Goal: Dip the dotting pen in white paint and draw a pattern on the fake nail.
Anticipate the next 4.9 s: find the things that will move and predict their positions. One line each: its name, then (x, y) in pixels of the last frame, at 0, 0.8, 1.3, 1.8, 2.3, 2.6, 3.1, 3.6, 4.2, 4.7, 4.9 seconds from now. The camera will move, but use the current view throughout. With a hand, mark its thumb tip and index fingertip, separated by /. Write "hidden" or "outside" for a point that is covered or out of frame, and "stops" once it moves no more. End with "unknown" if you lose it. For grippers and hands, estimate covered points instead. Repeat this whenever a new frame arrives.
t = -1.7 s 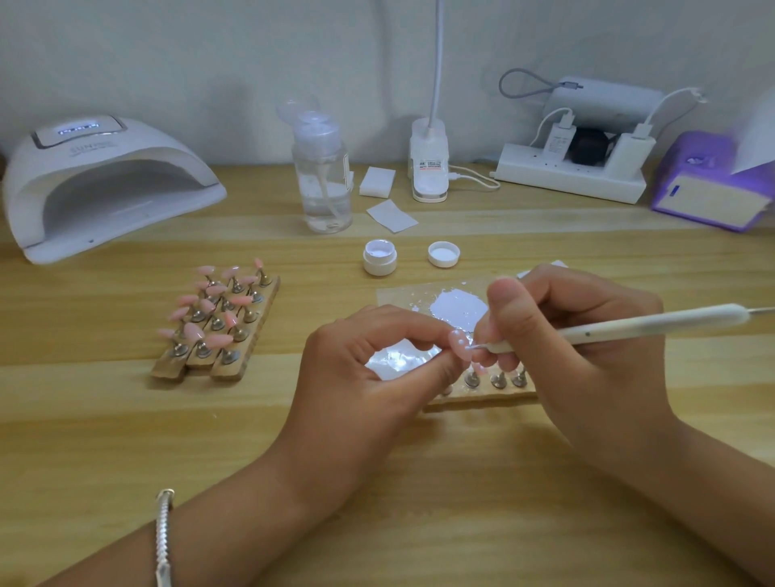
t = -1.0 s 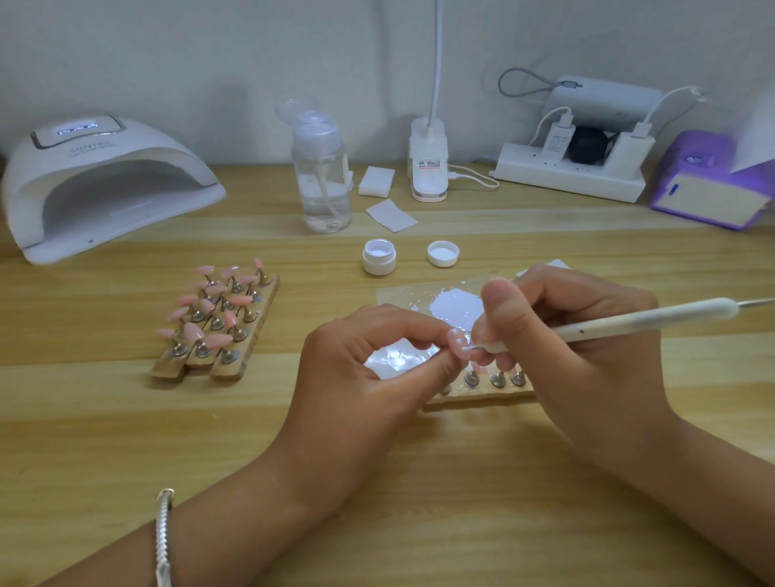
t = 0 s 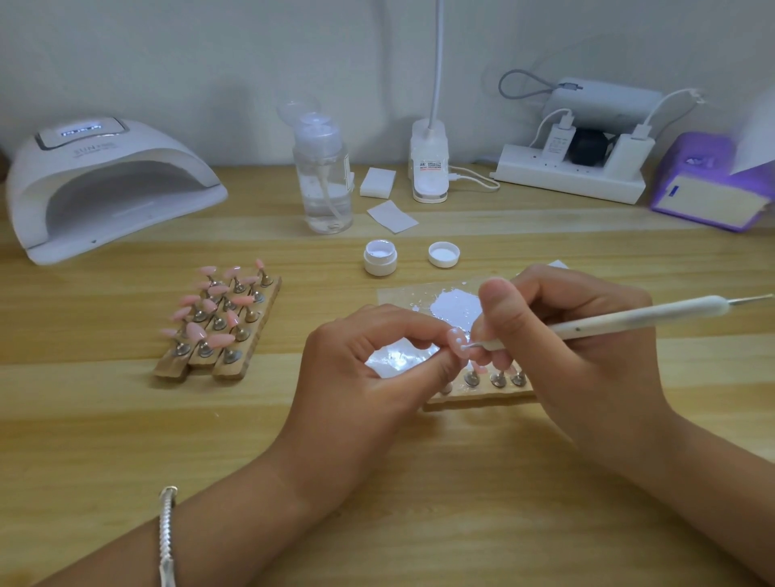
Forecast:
white dotting pen: (620, 321) (630, 300) (615, 310) (611, 313) (610, 313) (629, 291) (571, 296) (556, 309) (660, 369) (651, 312) (566, 314)
pink fake nail on metal stand: (459, 341) (459, 340) (459, 340) (459, 342) (459, 341) (461, 342) (455, 321) (478, 303) (599, 360) (638, 364) (638, 364)
wooden nail holder strip: (484, 390) (484, 390) (484, 390) (484, 390) (484, 390) (484, 390) (484, 390) (484, 390) (503, 387) (506, 386) (521, 401)
left hand: (474, 357)/(462, 351) (463, 357)/(465, 354) (462, 359)/(463, 349) (475, 358)/(467, 351) (478, 359)/(466, 350) (463, 360)/(465, 354) (470, 336)/(447, 318) (482, 355)/(430, 303) (476, 406)/(471, 352) (466, 400)/(468, 362) (471, 415)/(472, 381)
right hand: (487, 280)/(483, 335) (510, 256)/(512, 321) (493, 267)/(487, 327) (484, 277)/(482, 334) (485, 281)/(483, 335) (513, 245)/(512, 316) (455, 303)/(448, 281) (456, 328)/(464, 275) (555, 376)/(566, 338) (593, 304)/(582, 280) (561, 311)/(531, 287)

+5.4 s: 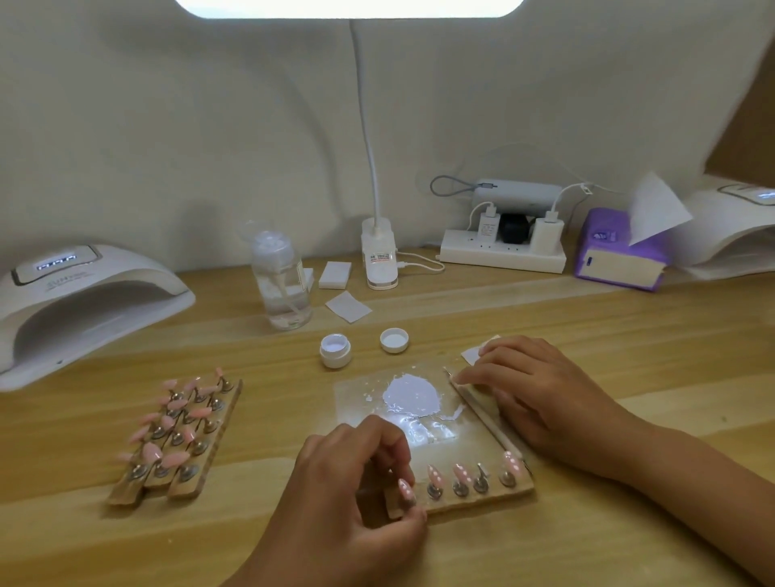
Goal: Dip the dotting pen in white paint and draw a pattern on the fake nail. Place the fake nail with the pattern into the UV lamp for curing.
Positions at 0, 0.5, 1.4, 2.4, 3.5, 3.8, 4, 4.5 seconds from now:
wooden nail holder strip: (460, 493) (461, 493) (491, 456) (767, 258) hidden hidden hidden hidden
left hand: (418, 511)/(415, 480) (422, 532)/(421, 479) (443, 474)/(436, 463) (723, 355)/(685, 326) (727, 349)/(680, 299) stops
right hand: (502, 397)/(462, 381) (505, 398)/(473, 377) (537, 475)/(515, 439) outside (712, 265)/(734, 265) (730, 265)/(743, 260) (733, 266)/(741, 261) (760, 264)/(758, 260)

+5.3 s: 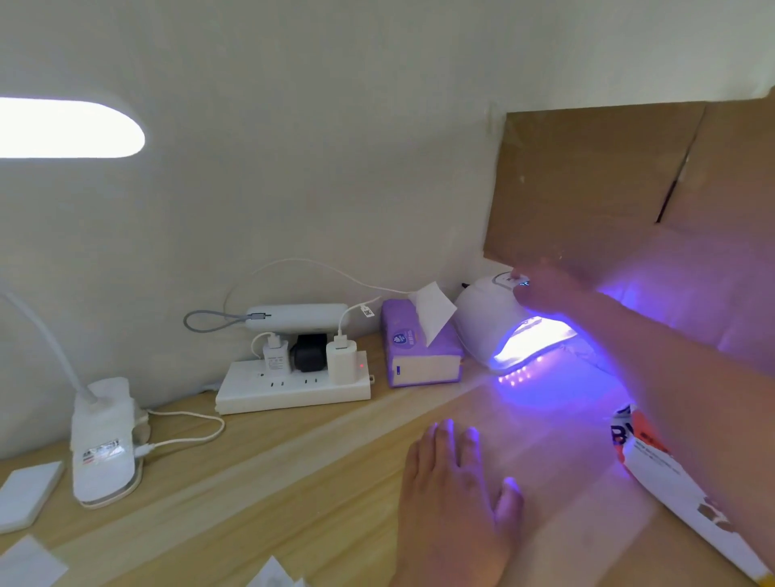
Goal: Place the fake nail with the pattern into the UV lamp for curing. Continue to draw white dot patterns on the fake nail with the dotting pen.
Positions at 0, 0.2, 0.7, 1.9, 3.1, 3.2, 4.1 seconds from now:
left hand: (530, 530)/(485, 480) (495, 469)/(462, 415) (486, 490)/(480, 451) unknown
right hand: (522, 284)/(513, 270) (523, 298)/(524, 275) (479, 530)/(455, 492) outside outside outside outside

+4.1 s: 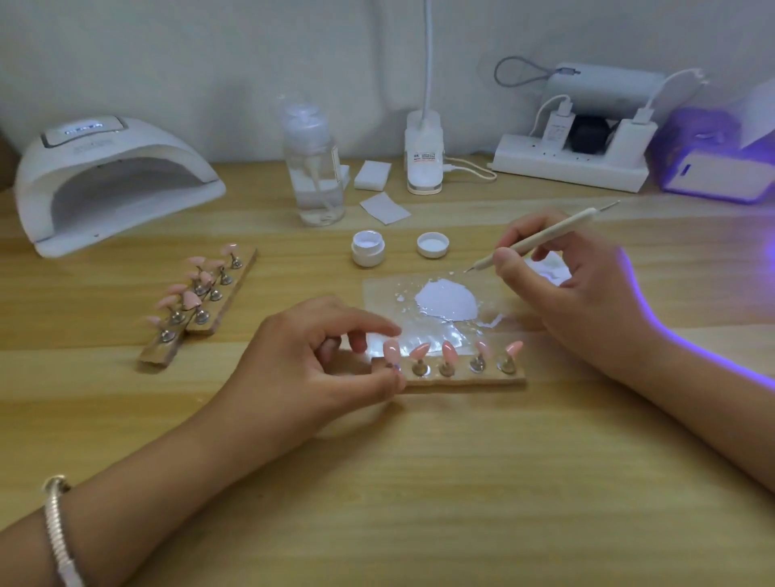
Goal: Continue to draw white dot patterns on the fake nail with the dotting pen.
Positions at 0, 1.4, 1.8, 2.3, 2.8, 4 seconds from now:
white dotting pen: (540, 238) (542, 247) (530, 257) (530, 257) (534, 232) (493, 227)
pink fake nail on metal stand: (513, 352) (369, 252) (375, 280) (380, 281) (391, 284) (382, 285)
left hand: (409, 384)/(414, 337) (390, 294)/(395, 285) (394, 318)/(397, 303) (394, 311)/(397, 297) (409, 309)/(413, 295) (400, 301)/(405, 296)
right hand: (493, 257)/(500, 260) (467, 225)/(477, 266) (459, 242)/(471, 280) (459, 244)/(471, 283) (446, 212)/(445, 246) (379, 226)/(403, 273)

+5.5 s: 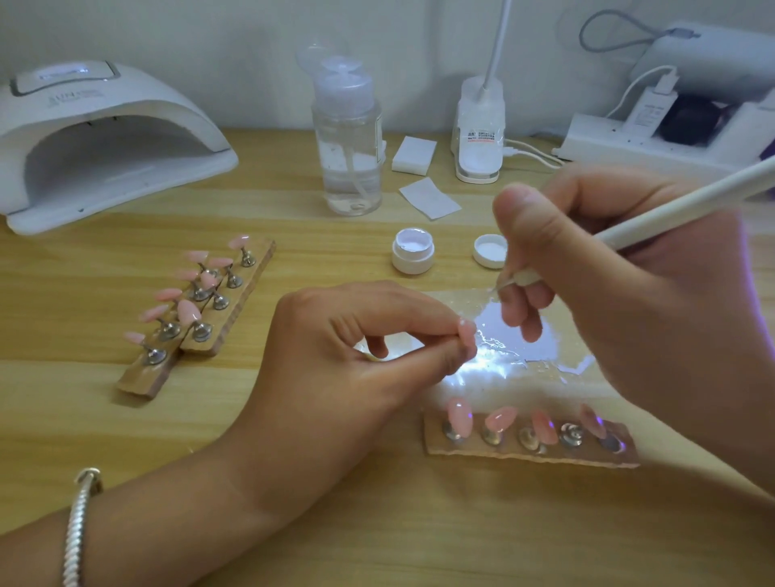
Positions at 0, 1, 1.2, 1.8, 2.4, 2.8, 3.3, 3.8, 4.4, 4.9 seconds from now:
white dotting pen: (648, 226) (591, 243) (593, 241) (663, 218) (652, 265) (646, 267) (639, 267) (641, 266) (676, 193) (587, 248)
left hand: (467, 346)/(474, 343) (470, 339)/(475, 345) (470, 341)/(474, 348) (472, 342)/(477, 343) (477, 344)/(484, 335) (481, 340)/(486, 336) (480, 340)/(487, 334) (480, 342)/(486, 336) (469, 342)/(475, 343) (470, 339)/(481, 340)
right hand: (502, 188)/(528, 271) (499, 255)/(530, 309) (502, 248)/(529, 307) (555, 158)/(515, 255) (483, 239)/(485, 308) (496, 233)/(503, 313) (485, 234)/(497, 313) (486, 237)/(494, 312) (525, 190)/(558, 255) (507, 247)/(539, 307)

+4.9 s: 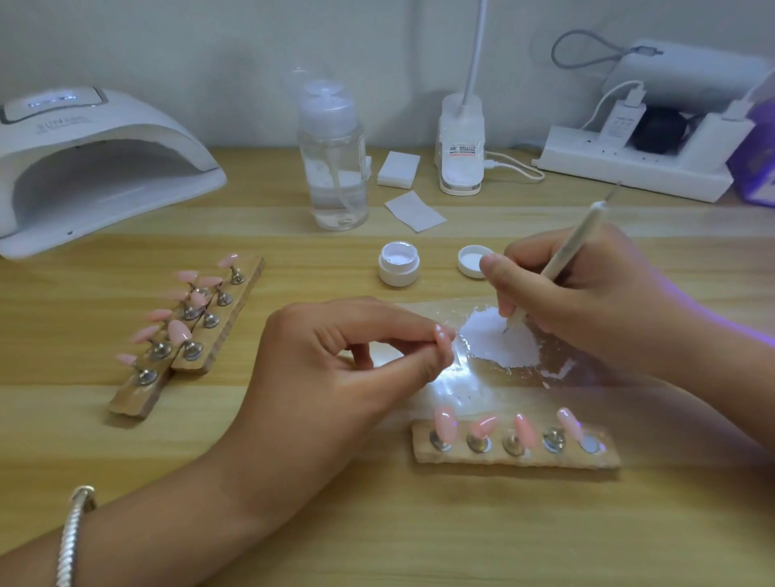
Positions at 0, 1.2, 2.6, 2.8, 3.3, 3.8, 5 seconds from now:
white dotting pen: (562, 258) (616, 278) (599, 279) (600, 278) (616, 263) (683, 210) (653, 241)
right hand: (487, 258)/(520, 315) (468, 263)/(493, 327) (452, 268)/(471, 326) (452, 268)/(471, 326) (473, 251)/(493, 317) (572, 171)/(576, 234) (537, 210)/(549, 267)

